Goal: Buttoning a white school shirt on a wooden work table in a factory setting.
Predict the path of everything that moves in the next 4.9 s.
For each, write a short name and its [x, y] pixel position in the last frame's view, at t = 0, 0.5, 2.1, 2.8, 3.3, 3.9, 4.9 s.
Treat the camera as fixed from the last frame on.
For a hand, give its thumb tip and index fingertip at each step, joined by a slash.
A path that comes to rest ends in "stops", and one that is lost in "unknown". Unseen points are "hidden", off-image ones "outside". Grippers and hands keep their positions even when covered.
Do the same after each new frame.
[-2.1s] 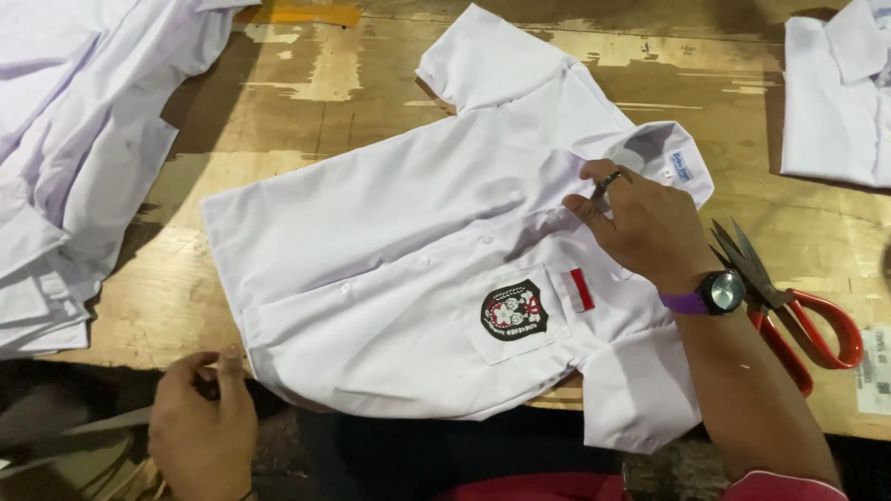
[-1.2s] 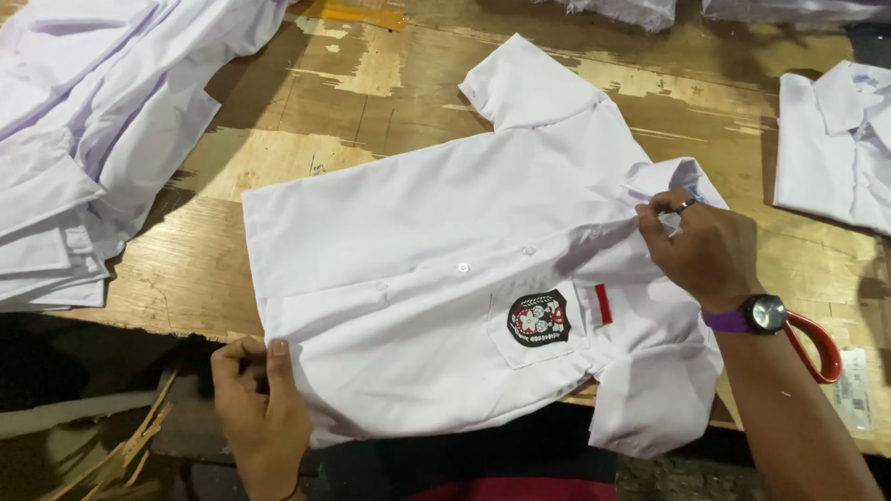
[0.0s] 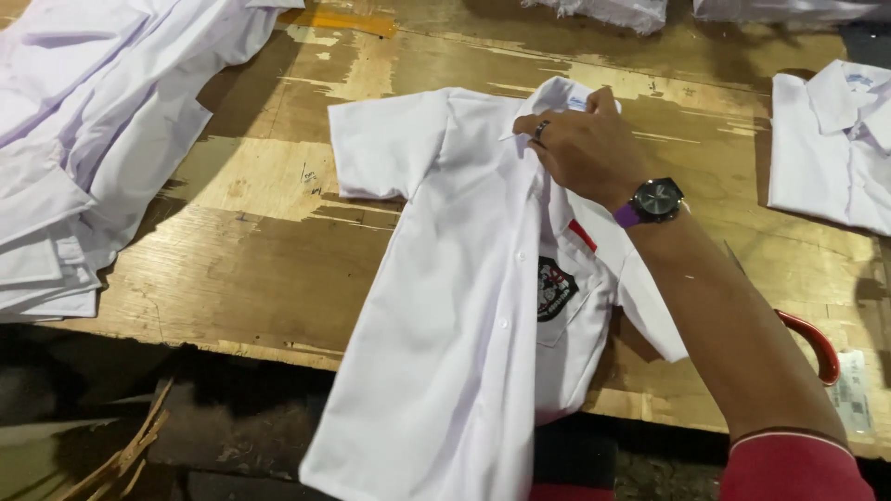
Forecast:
white short-sleeved school shirt with badge: [494, 271] [503, 274] [472, 290] [478, 294] [479, 302] stops
right hand: [529, 137]/[524, 137] [700, 213]/[717, 189] [644, 153]/[656, 151] [631, 296]/[632, 307] [651, 398]/[674, 371] [609, 368]/[608, 347] [461, 235]/[498, 219]

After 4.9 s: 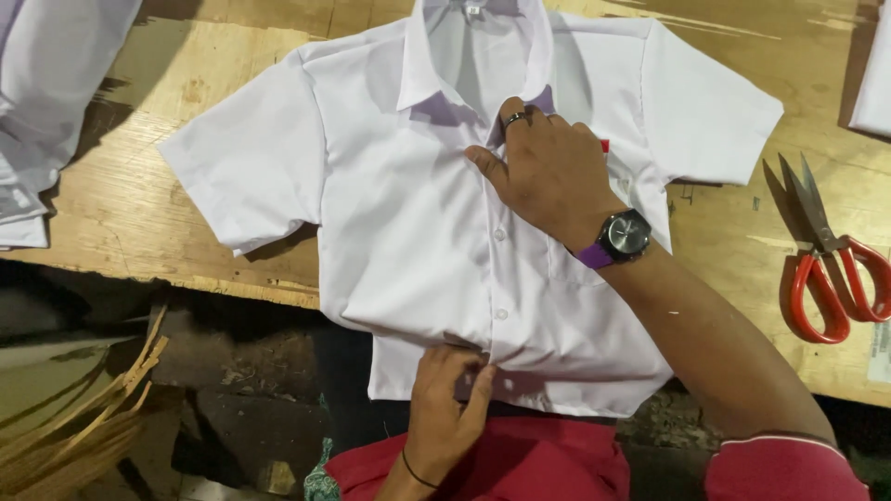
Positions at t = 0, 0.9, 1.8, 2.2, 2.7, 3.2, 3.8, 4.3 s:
white short-sleeved school shirt with badge: [494, 234] [469, 162] [476, 167] [480, 183] [485, 189] stops
left hand: [483, 368]/[477, 363] [359, 386]/[353, 383] [360, 404]/[349, 409] [387, 431]/[362, 395] [415, 435]/[422, 407] [493, 428]/[488, 401] [509, 437]/[486, 402] [519, 441]/[513, 449]
right hand: [470, 151]/[515, 131] [466, 30]/[493, 22] [684, 375]/[694, 381] [664, 391]/[702, 369] [615, 419]/[596, 371] [559, 422]/[542, 436] [561, 434]/[542, 478] [543, 427]/[530, 473]

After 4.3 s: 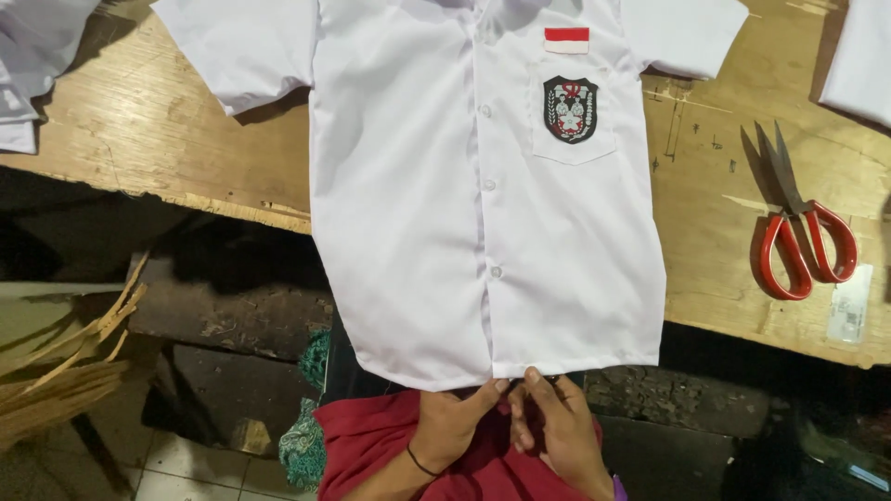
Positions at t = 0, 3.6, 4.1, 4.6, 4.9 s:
white short-sleeved school shirt with badge: [484, 128] [485, 150] [482, 177] [477, 131] [477, 131]
right hand: [528, 368]/[513, 412] [513, 388]/[514, 407] [527, 408]/[529, 372] [515, 432]/[499, 420] [651, 275]/[633, 258]

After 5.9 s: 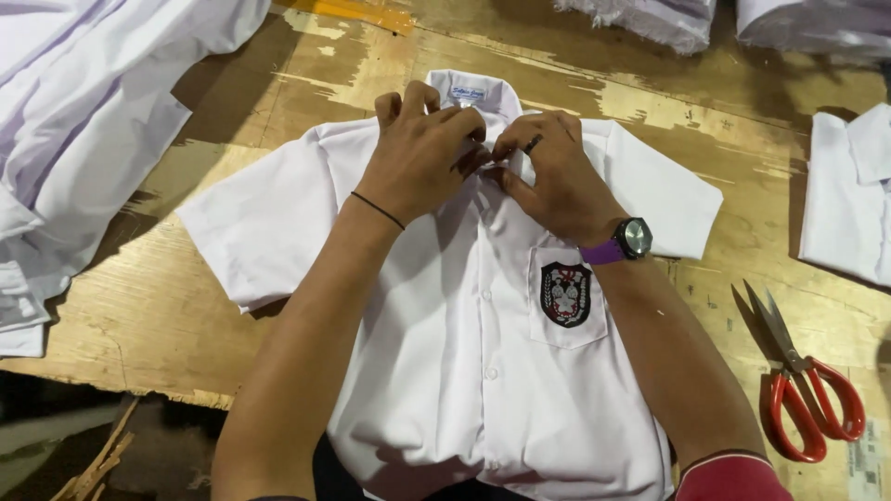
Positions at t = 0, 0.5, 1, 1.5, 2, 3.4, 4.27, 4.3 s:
left hand: [476, 150]/[468, 144] [465, 161]/[475, 151] [476, 149]/[476, 138] [466, 173]/[482, 157] [469, 164]/[489, 151] [479, 168]/[494, 159] [477, 183]/[486, 158] [477, 180]/[485, 158]
right hand: [499, 172]/[495, 152] [489, 170]/[496, 164] [491, 167]/[494, 165] [491, 169]/[496, 155] [500, 173]/[501, 171] [503, 165]/[501, 162] [505, 167]/[507, 162] [507, 168]/[509, 161]

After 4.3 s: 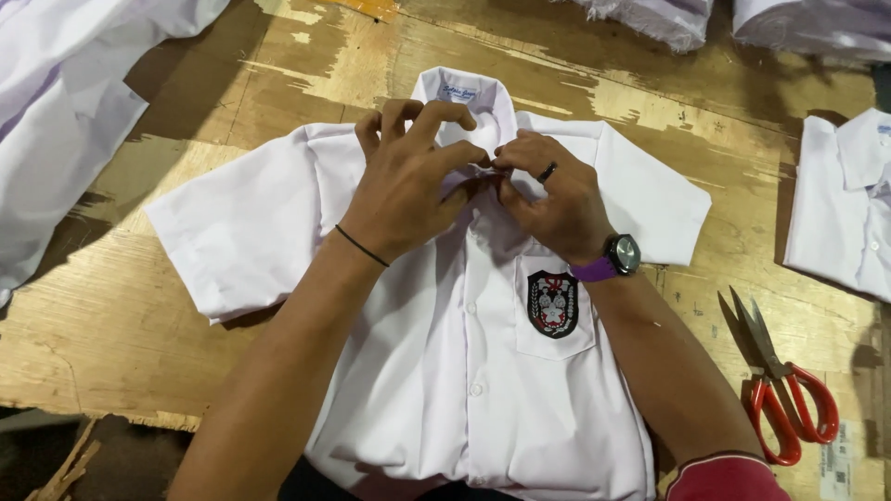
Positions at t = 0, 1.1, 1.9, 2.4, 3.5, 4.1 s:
left hand: [466, 185]/[476, 162] [471, 168]/[480, 162] [466, 175]/[490, 166] [438, 191]/[470, 161] [456, 154]/[476, 149] [466, 179]/[476, 160]
right hand: [499, 173]/[501, 167] [517, 172]/[499, 159] [508, 155]/[503, 158] [507, 164]/[502, 156] [487, 166]/[485, 158] [488, 162]/[489, 152]

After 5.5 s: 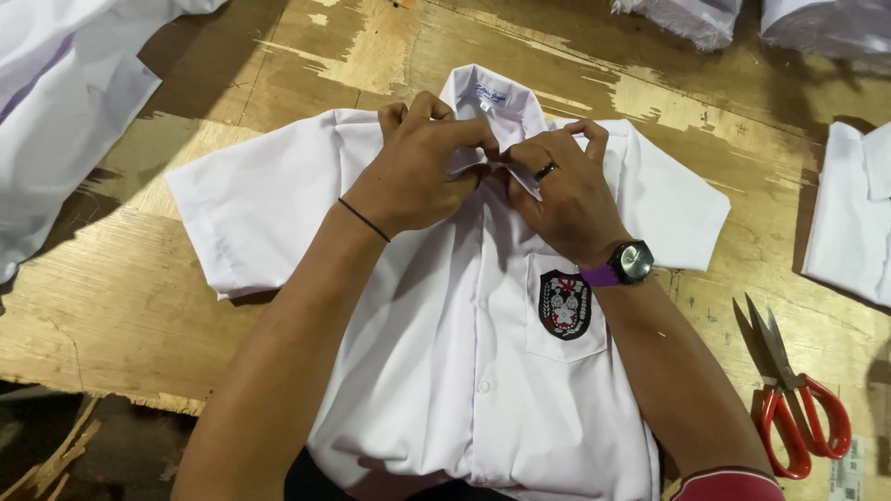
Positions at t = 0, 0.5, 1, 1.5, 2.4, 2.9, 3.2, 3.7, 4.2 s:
left hand: [480, 175]/[492, 159] [488, 172]/[501, 151] [487, 175]/[498, 152] [484, 182]/[495, 159] [482, 165]/[502, 160] [493, 169]/[502, 154] [490, 162]/[501, 147] [488, 161]/[491, 154] [492, 151]/[494, 142]

